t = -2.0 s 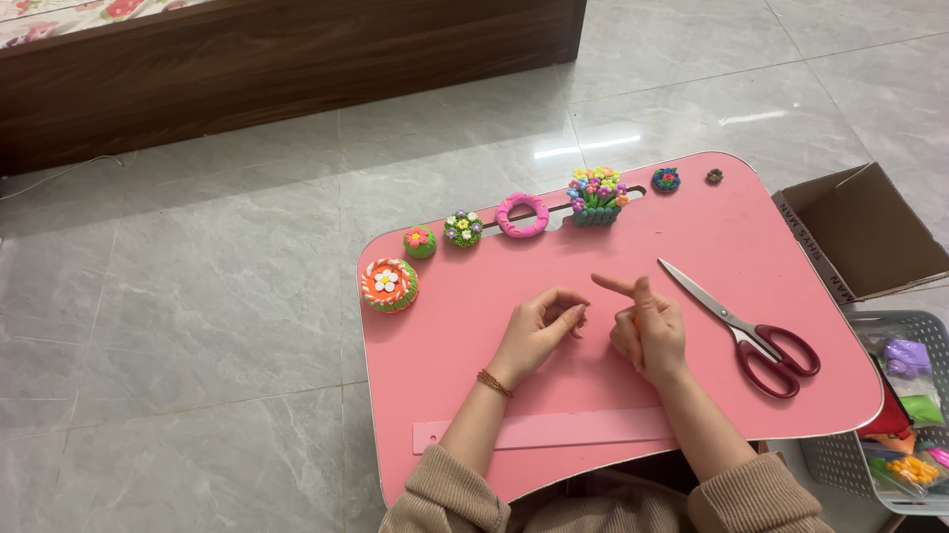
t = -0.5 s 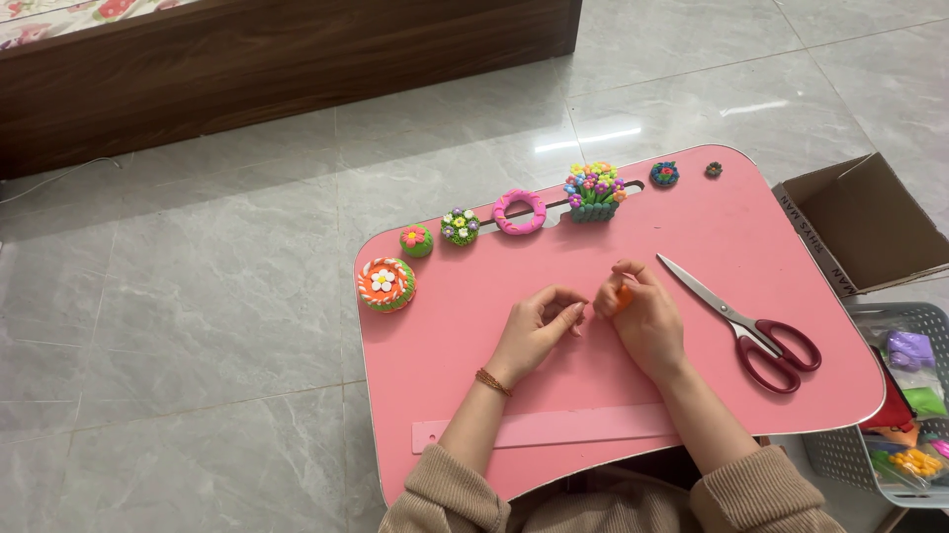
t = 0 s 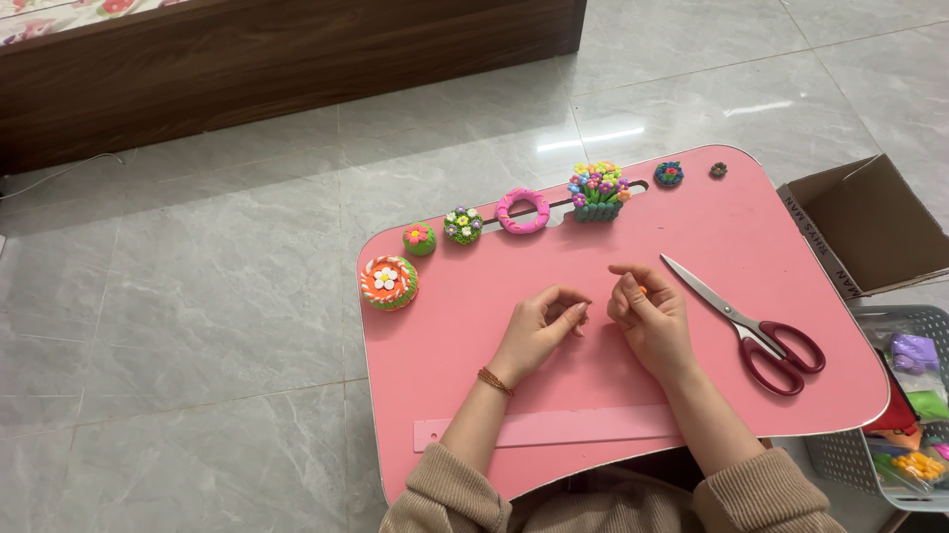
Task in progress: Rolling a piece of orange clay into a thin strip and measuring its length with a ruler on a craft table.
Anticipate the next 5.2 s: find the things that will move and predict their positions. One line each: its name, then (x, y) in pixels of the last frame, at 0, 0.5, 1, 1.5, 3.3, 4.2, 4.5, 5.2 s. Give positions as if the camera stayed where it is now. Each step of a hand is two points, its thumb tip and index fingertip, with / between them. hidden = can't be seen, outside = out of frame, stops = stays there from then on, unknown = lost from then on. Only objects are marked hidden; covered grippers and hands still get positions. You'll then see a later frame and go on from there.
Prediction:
orange clay: (642, 292) (636, 290) (630, 289) hidden (592, 318) (622, 337) (611, 324) (571, 332)
left hand: (581, 306)/(588, 298) (581, 306)/(588, 299) (583, 308)/(589, 300) (579, 305)/(586, 299) (560, 265)/(577, 231) (642, 312)/(639, 228) (633, 297)/(634, 228) (567, 261)/(573, 218)
right hand: (628, 277)/(613, 266) (632, 287)/(620, 271) (618, 279)/(606, 269) (648, 276)/(657, 321) (611, 255)/(602, 208) (633, 245)/(611, 212) (625, 252)/(610, 217) (603, 285)/(603, 238)

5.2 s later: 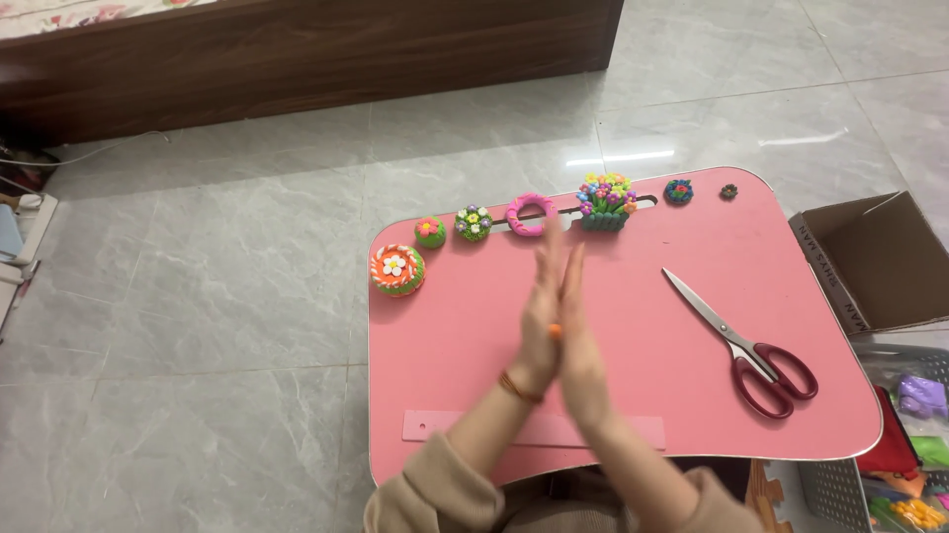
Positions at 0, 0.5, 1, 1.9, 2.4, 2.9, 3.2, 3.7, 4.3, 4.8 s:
orange clay: (555, 332) (588, 316) (550, 332) (532, 331) (538, 323) (536, 319) (532, 345) (611, 328) (588, 325) (578, 314)
left hand: (554, 262)/(568, 222) (565, 270)/(576, 230) (514, 273)/(571, 250) (465, 276)/(485, 297) (480, 284)/(502, 272) (568, 303)/(577, 271) (537, 304)/(572, 287) (581, 328)/(604, 244) (565, 302)/(605, 271) (545, 291)/(579, 269)
right hand: (590, 289)/(596, 244) (596, 259)/(588, 219) (590, 265)/(569, 229) (564, 356)/(565, 337) (573, 351)/(572, 332) (603, 299)/(595, 249) (568, 322)/(553, 242) (649, 264)/(635, 201) (631, 272)/(619, 225) (575, 320)/(561, 303)

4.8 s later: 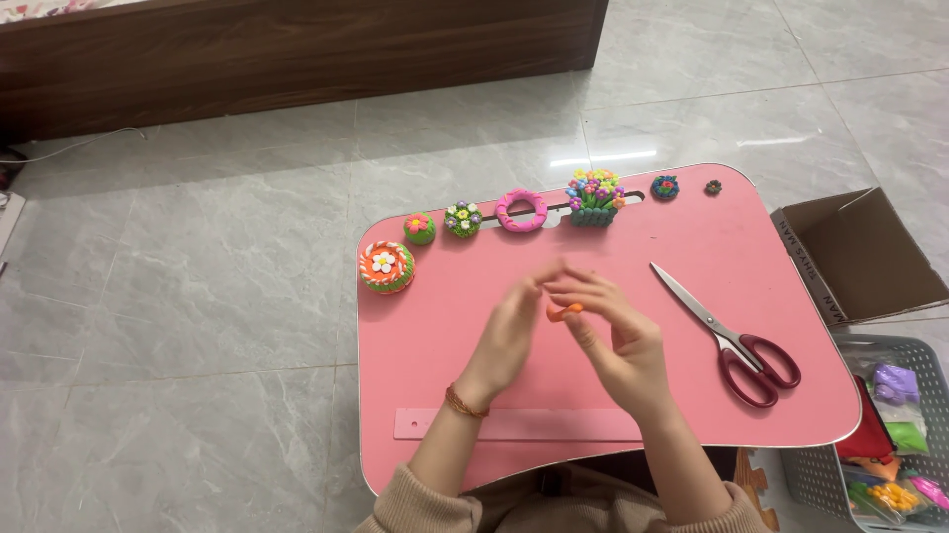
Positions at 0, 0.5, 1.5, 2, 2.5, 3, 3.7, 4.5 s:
orange clay: (565, 311) (577, 314) (602, 321) (604, 320) (518, 310) (494, 317) (522, 348) (566, 325)
left hand: (533, 289)/(566, 267) (600, 298)/(576, 216) (599, 315)/(596, 236) (624, 338)/(614, 273) (474, 268)/(503, 247) (490, 283)/(511, 263) (521, 292)/(547, 256) (546, 315)/(582, 278)
right hand: (562, 316)/(549, 300) (592, 320)/(552, 268) (607, 299)/(623, 226) (662, 252)/(629, 210) (530, 351)/(530, 310) (532, 340)/(530, 305) (554, 321)/(552, 267) (596, 284)/(582, 250)

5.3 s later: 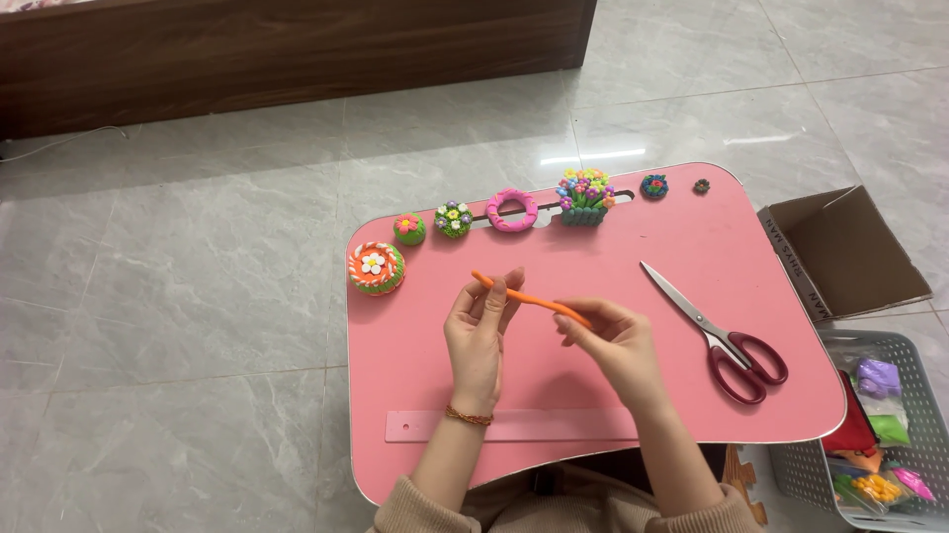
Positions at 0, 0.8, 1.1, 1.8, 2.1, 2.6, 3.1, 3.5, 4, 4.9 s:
orange clay: (532, 299) (599, 303) (549, 308) (551, 312) (551, 314) (552, 307) (550, 305) (554, 315) (554, 324) (544, 291)
left hand: (501, 284)/(505, 280) (537, 331)/(544, 288) (543, 349)/(533, 301) (543, 317)/(530, 271) (563, 363)/(547, 303) (564, 359)/(536, 296) (554, 350)/(531, 294) (565, 363)/(543, 304) (561, 378)/(554, 322) (537, 325)/(501, 276)
right hand: (560, 325)/(561, 306) (549, 335)/(540, 292) (551, 350)/(543, 302) (543, 304)/(547, 267) (561, 353)/(568, 305) (563, 343)/(574, 295) (562, 338)/(577, 287) (563, 359)/(570, 307) (567, 371)/(572, 319) (578, 314)/(597, 269)

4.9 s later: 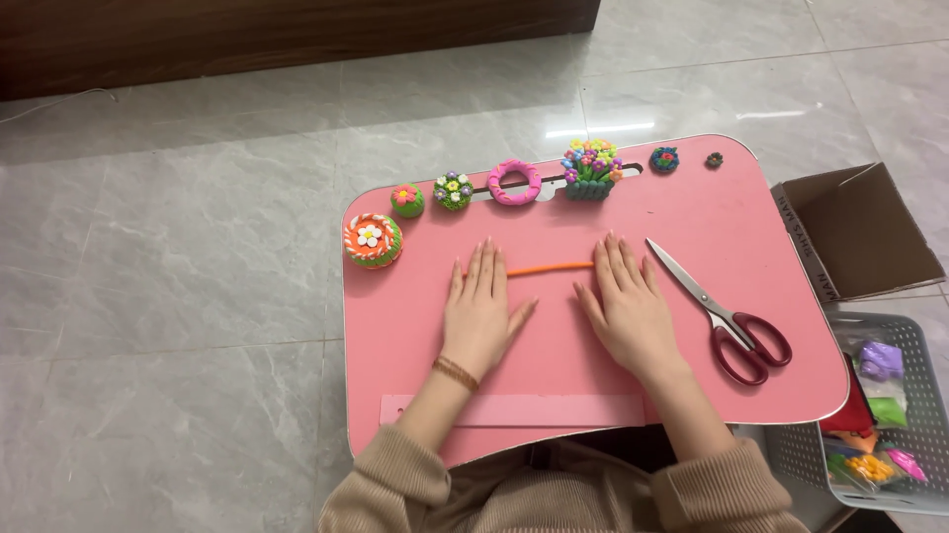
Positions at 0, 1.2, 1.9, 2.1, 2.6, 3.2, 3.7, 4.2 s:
orange clay: (544, 268) (546, 283) (543, 279) (546, 302) (545, 292) (540, 294) (552, 279) (549, 299)
left hand: (536, 302)/(501, 252) (544, 332)/(524, 271) (539, 315)/(521, 257) (540, 348)/(521, 287) (538, 336)/(512, 276) (496, 342)/(471, 287) (561, 306)/(544, 249) (532, 256)/(505, 211)
right hand: (577, 292)/(599, 246) (532, 329)/(556, 276) (537, 313)/(560, 266) (544, 345)/(564, 293) (543, 339)/(564, 285) (588, 336)/(608, 286) (575, 264)/(607, 219) (576, 234)/(621, 189)

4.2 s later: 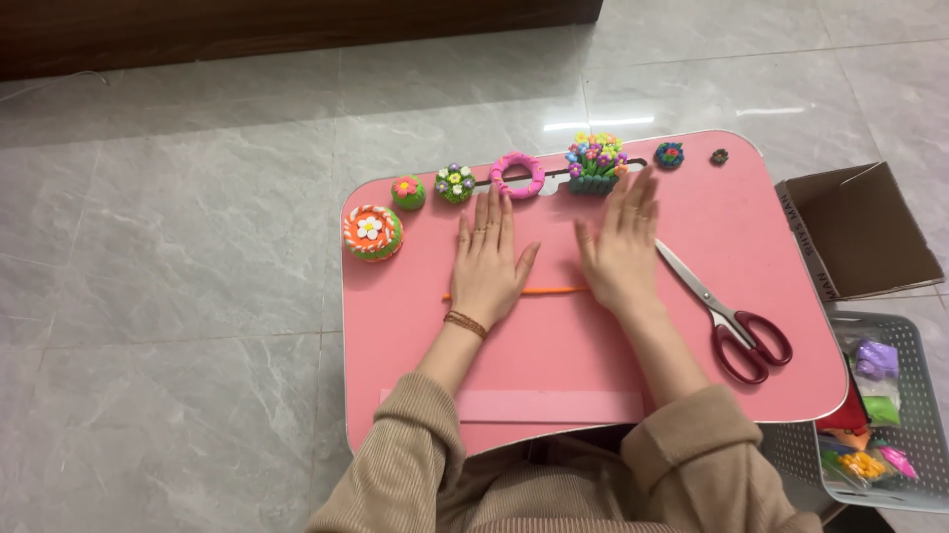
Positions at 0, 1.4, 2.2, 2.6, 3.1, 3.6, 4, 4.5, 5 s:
orange clay: (550, 290) (525, 282) (618, 309) (552, 300) (553, 302) (555, 315) (552, 318) (564, 299) (564, 310)
left hand: (534, 247)/(507, 200) (530, 293)/(507, 244) (524, 293)/(503, 244) (511, 264)/(484, 212) (511, 272)/(481, 221) (509, 277)/(476, 228) (503, 278)/(465, 233) (459, 274)/(472, 260) (472, 388)/(485, 363)
right hand: (578, 225)/(626, 179) (535, 282)/(567, 232) (522, 291)/(543, 239) (579, 229)/(614, 177) (584, 241)/(625, 193) (591, 259)/(637, 209) (591, 264)/(638, 219) (704, 272)/(687, 258) (672, 354)/(662, 331)

